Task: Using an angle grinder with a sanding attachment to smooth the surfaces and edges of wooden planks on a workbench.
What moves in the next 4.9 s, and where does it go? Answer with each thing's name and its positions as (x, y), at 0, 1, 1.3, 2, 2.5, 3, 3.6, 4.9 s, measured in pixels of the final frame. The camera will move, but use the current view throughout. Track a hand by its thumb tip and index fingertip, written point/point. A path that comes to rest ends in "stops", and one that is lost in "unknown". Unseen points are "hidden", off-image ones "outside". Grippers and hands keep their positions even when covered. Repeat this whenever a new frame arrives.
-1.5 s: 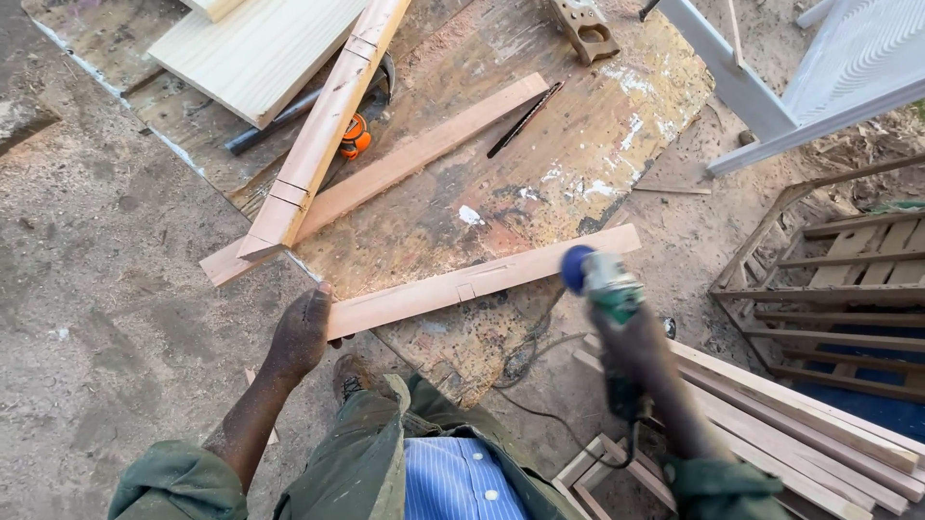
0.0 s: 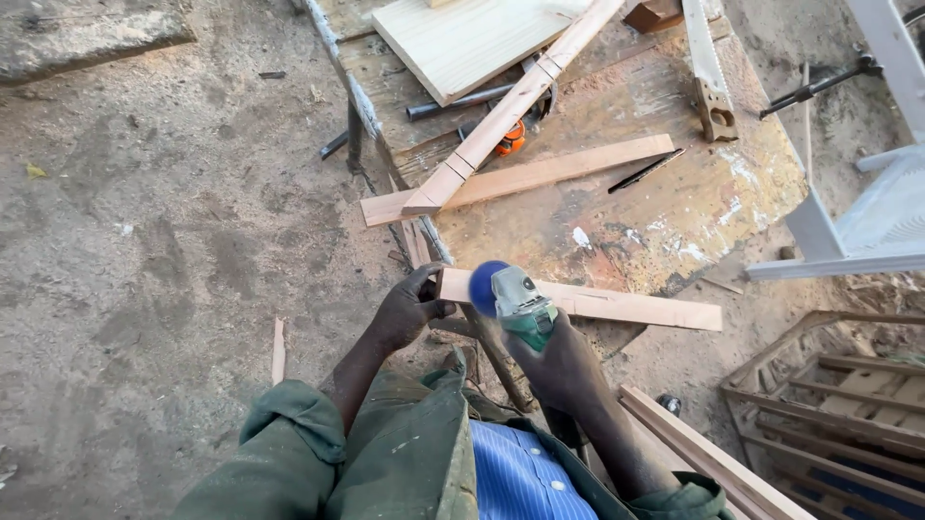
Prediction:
green angle grinder with blue sanding disc: (532, 326) (527, 334) (510, 334) (504, 341) (516, 342) (539, 337) (547, 343) (654, 350)
left hand: (460, 305)/(452, 266) (457, 310)/(441, 271) (452, 307)/(442, 272) (450, 309)/(441, 273) (454, 308)/(443, 271) (458, 308)/(441, 270) (460, 305)/(446, 269) (501, 260)/(469, 278)
right hand: (493, 336)/(527, 330) (479, 342)/(515, 338) (465, 347)/(505, 336) (454, 351)/(493, 346) (468, 352)/(504, 340) (495, 351)/(523, 344) (509, 349)/(536, 348) (615, 350)/(633, 346)

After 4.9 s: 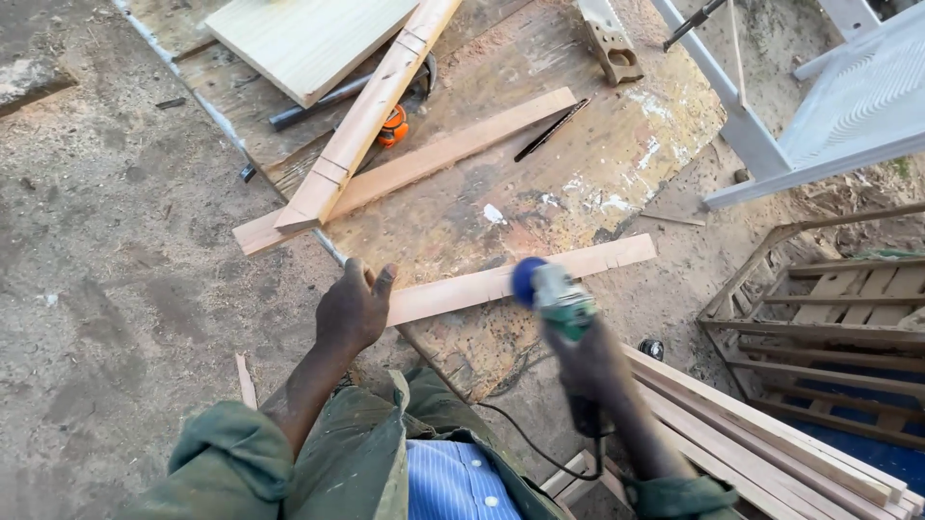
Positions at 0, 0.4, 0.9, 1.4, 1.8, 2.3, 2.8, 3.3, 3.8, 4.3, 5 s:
green angle grinder with blue sanding disc: (569, 321) (676, 296) (580, 320) (694, 289) (684, 292) (649, 287) (547, 315) (619, 322) (540, 338) (519, 326) (475, 312)
left hand: (396, 261)/(373, 286) (398, 264)/(375, 287) (391, 276)/(377, 290) (388, 268)/(380, 286) (390, 269)/(380, 285) (381, 254)/(377, 286) (376, 261)/(358, 261) (352, 273)/(371, 295) (368, 294)/(366, 327) (483, 368)/(477, 316) (545, 368)/(528, 345)
right hand: (528, 330)/(551, 320) (645, 291)/(655, 307) (548, 332)/(561, 323) (658, 284)/(672, 296) (653, 292)/(667, 304) (615, 290)/(629, 294) (511, 329)/(529, 321) (590, 315)/(604, 324) (494, 353)/(523, 338) (506, 326)/(508, 330) (507, 330)/(519, 326)

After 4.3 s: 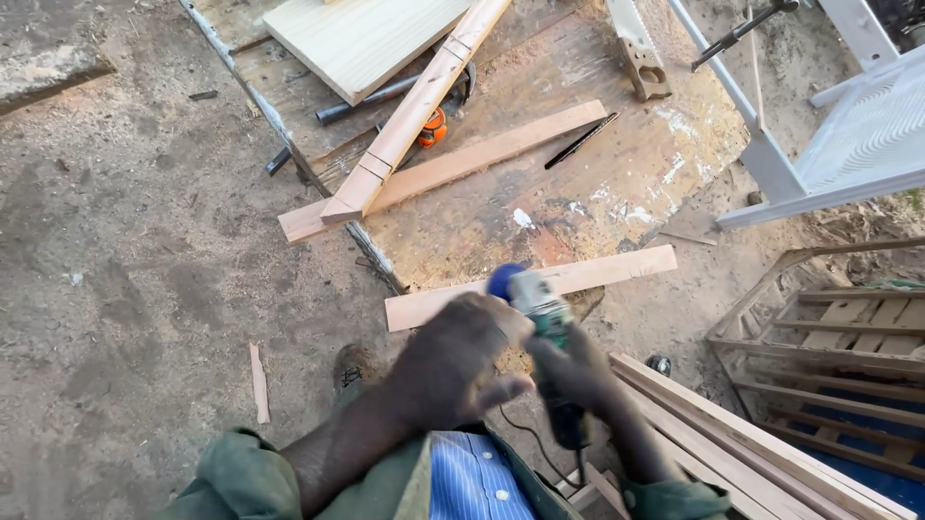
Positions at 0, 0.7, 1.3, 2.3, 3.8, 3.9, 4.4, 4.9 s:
green angle grinder with blue sanding disc: (551, 332) (504, 317) (686, 332) (698, 316) (659, 405) (651, 413) (641, 430) (616, 410)
wooden plank with pencil marks: (532, 285) (532, 285) (546, 299) (525, 300) (513, 293) (506, 289) (519, 304) (514, 303)
left hand: (523, 369)/(517, 319) (581, 372)/(561, 351) (438, 271)/(417, 277) (398, 275)/(396, 299) (410, 288)/(404, 324) (406, 285)/(402, 327) (412, 333)/(419, 343) (390, 342)/(385, 301)
right hand: (538, 331)/(539, 335) (536, 336)/(545, 333) (653, 320)/(662, 335) (667, 309)/(674, 320) (676, 379)/(654, 376) (670, 390)/(647, 392) (658, 409)/(634, 403) (609, 391)/(606, 394)

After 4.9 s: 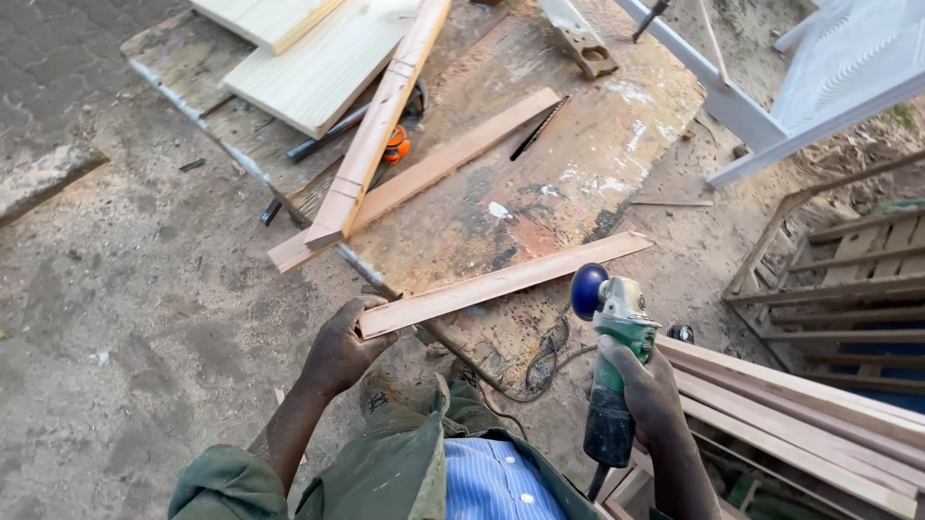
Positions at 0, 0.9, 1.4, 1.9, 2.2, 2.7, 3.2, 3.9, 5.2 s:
green angle grinder with blue sanding disc: (617, 358) (458, 347) (554, 319) (467, 350) (574, 302) (594, 287) (625, 263) (563, 287) (455, 350)
wooden plank with pencil marks: (506, 282) (509, 275) (518, 275) (522, 269) (522, 270) (529, 269) stops
left hand: (397, 340)/(385, 303) (429, 333)/(414, 299) (434, 335)/(419, 304) (439, 330)/(423, 300) (441, 331)/(425, 300) (444, 330)/(427, 300) (446, 328)/(428, 297) (445, 330)/(431, 304) (446, 324)/(435, 314)
right hand: (607, 341)/(607, 346) (440, 367)/(451, 357) (523, 336)/(542, 331) (440, 373)/(470, 354) (558, 300)/(563, 313) (572, 290)/(591, 298) (606, 263)/(613, 272) (552, 293)/(560, 299) (442, 378)/(471, 354)

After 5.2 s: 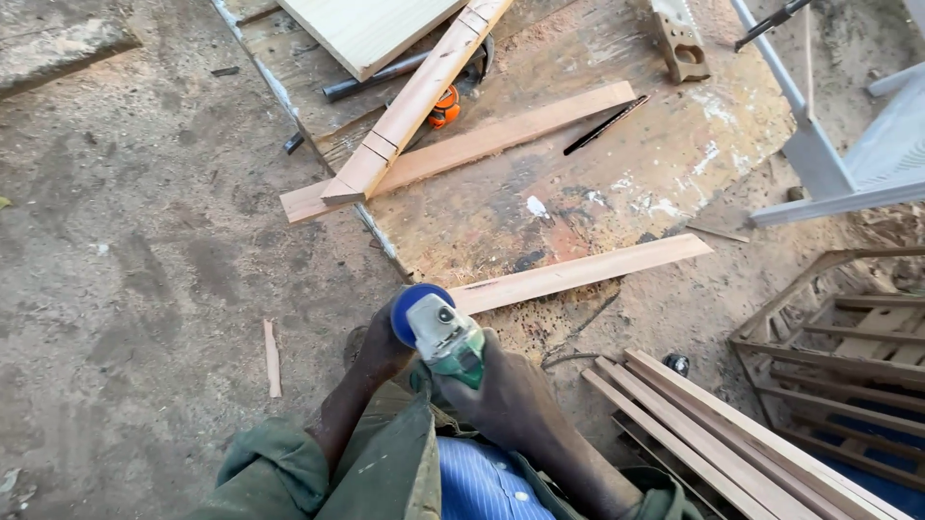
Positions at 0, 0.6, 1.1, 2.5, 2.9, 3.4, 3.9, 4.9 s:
green angle grinder with blue sanding disc: (455, 358) (696, 298) (613, 314) (660, 355) (540, 411) (475, 405) (685, 314) (626, 389)
wooden plank with pencil marks: (556, 279) (555, 277) (558, 278) (566, 284) (554, 284) (553, 284) (558, 284) (547, 297)
left hand: (451, 321)/(441, 306) (444, 332)/(431, 293) (447, 330)/(437, 295) (445, 313)/(429, 325) (436, 307)/(449, 343) (437, 307)/(444, 328) (437, 306)/(452, 328) (428, 336)/(420, 298)
right hand: (434, 387)/(470, 364) (653, 301)/(669, 303) (592, 320)/(597, 332) (651, 346)/(657, 334) (518, 429)/(528, 417) (454, 439)/(474, 406) (652, 317)/(663, 318) (611, 387)/(608, 387)

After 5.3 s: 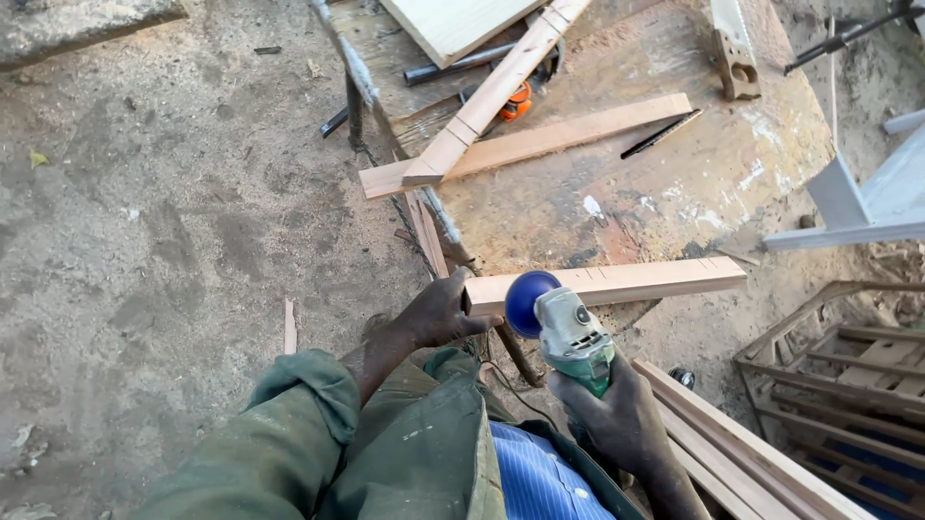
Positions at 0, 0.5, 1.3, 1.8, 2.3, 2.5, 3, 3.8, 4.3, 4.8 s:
green angle grinder with blue sanding disc: (581, 360) (543, 342) (808, 324) (729, 412) (716, 423) (700, 416) (666, 409) (638, 380) (553, 327) (563, 315)
wooden plank with pencil marks: (604, 285) (601, 283) (616, 277) (630, 269) (615, 258) (612, 252) (600, 246) (604, 247) (592, 236) (593, 237)
left hand: (501, 323)/(475, 293) (499, 329)/(471, 298) (508, 323)/(484, 299) (517, 302)/(495, 269) (504, 267)/(491, 301) (490, 267)/(485, 302) (461, 264)/(463, 310) (495, 306)/(488, 268) (489, 302)/(481, 273) (492, 297)/(482, 276)
right hand: (558, 378)/(576, 374) (522, 364)/(538, 360) (785, 313)/(795, 324) (738, 397)/(718, 396) (720, 404)/(694, 397) (697, 403)/(683, 394) (654, 395)/(643, 398) (614, 382)/(615, 387) (531, 351)/(545, 345) (542, 335)/(546, 330)

